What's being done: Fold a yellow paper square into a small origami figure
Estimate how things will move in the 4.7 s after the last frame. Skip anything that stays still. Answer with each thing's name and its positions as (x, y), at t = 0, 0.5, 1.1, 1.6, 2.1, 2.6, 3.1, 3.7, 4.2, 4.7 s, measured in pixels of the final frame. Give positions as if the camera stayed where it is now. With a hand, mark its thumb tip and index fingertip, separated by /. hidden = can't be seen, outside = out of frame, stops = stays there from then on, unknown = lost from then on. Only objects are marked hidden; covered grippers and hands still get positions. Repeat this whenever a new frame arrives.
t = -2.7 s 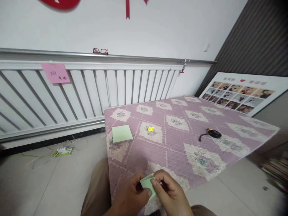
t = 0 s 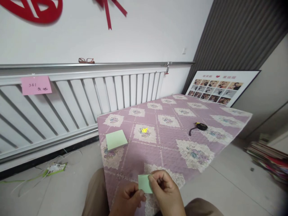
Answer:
folded light green paper: (145, 184) (144, 181) (145, 184) (147, 189) (148, 188) (149, 190) (149, 192) (149, 191) (148, 188) (146, 186)

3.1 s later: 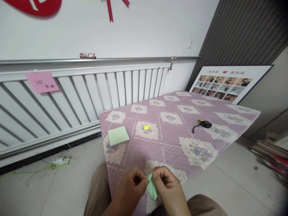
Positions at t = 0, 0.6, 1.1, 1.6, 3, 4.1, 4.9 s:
folded light green paper: (151, 187) (151, 186) (150, 183) (148, 181) (142, 172) (142, 176) (144, 181)
left hand: (145, 180)/(143, 183) (145, 179)/(143, 181) (146, 179)/(143, 186) (146, 185)/(142, 192) (146, 180)/(145, 188) (145, 185)/(143, 191) (140, 185)/(136, 193)
right hand: (151, 171)/(154, 178) (151, 169)/(154, 175) (152, 168)/(155, 173) (151, 166)/(154, 171) (146, 170)/(146, 169) (150, 174)/(150, 185) (149, 171)/(149, 183)

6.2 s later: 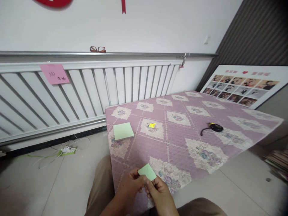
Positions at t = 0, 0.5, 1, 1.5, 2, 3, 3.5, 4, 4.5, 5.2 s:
folded light green paper: (147, 173) (147, 176) (146, 177) (144, 179) (144, 177) (141, 182) stops
left hand: (148, 178)/(146, 180) (146, 179)/(146, 182) (146, 178)/(144, 179) (139, 179)/(141, 178) (139, 175)/(140, 173) (135, 179)/(137, 179) (135, 179)/(139, 178) (136, 179)/(137, 181) (135, 180)/(138, 179) (135, 179)/(139, 178)
right hand: (145, 178)/(144, 185) (151, 176)/(150, 177) (151, 175)/(150, 175) (148, 176)/(148, 178) (149, 183)/(145, 176) (147, 184)/(143, 177) (146, 184)/(145, 180) (146, 184)/(146, 185) (146, 183)/(144, 179) (146, 183)/(145, 181)

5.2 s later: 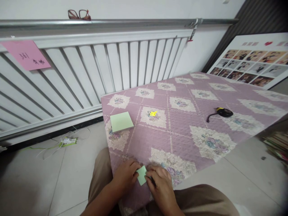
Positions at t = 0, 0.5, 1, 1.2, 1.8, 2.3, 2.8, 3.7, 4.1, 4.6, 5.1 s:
folded light green paper: (142, 175) (142, 176) (142, 175) (143, 173) (146, 176) (146, 176) (149, 173) (145, 172) stops
left hand: (136, 173)/(140, 171) (135, 174)/(138, 174) (137, 179)/(141, 175) (137, 180)/(141, 173) (142, 176)/(141, 178) (141, 168)/(137, 175) (145, 174)/(141, 173) (146, 177)/(143, 177) (142, 171)/(142, 178) (142, 174)/(142, 173) (141, 175)/(141, 165)
right hand: (148, 176)/(146, 175) (148, 177)/(148, 179) (149, 181)/(144, 171) (148, 178)/(144, 172) (149, 171)/(148, 178) (148, 176)/(147, 177) (156, 170)/(156, 164) (150, 173)/(147, 170) (148, 174)/(147, 167) (152, 170)/(150, 166) (151, 171)/(148, 168)

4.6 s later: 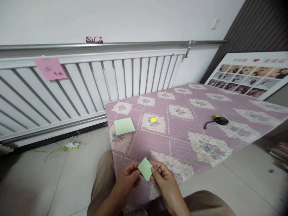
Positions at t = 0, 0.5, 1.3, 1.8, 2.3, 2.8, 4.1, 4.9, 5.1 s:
folded light green paper: (145, 169) (144, 170) (146, 171) (145, 169) (144, 169) (144, 169) (147, 158) (142, 159) (142, 159)
left hand: (142, 169)/(142, 171) (141, 172)/(142, 164) (142, 176)/(143, 174) (139, 176)/(139, 174) (140, 176)/(138, 174) (137, 171)/(139, 171) (146, 156)/(144, 161) (142, 157)/(142, 157) (142, 156)/(142, 157)
right hand: (151, 166)/(149, 165) (150, 167)/(148, 166) (152, 166)/(150, 166) (151, 169)/(149, 164) (150, 169)/(149, 165) (148, 170)/(150, 173) (150, 156)/(147, 157) (146, 155)/(144, 158) (143, 159)/(143, 161)

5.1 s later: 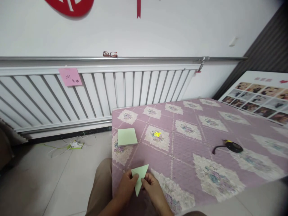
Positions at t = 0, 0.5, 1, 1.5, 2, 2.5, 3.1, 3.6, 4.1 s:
folded light green paper: (140, 177) (138, 172) (141, 171) (138, 174) (140, 175) (140, 175) (142, 177) (139, 177) (139, 177)
left hand: (140, 173)/(140, 174) (137, 169)/(136, 173) (141, 175)/(141, 176) (139, 176)/(141, 175) (139, 174)/(140, 176) (138, 174)/(140, 175) (139, 174)/(141, 176) (136, 177)/(139, 171) (134, 176)/(138, 172)
right hand: (140, 177)/(141, 179) (139, 179)/(138, 176) (140, 173)/(141, 178) (141, 174)/(141, 175) (142, 175)/(144, 182) (142, 175)/(145, 183) (141, 176)/(144, 183) (142, 176)/(141, 175) (141, 177)/(140, 172)

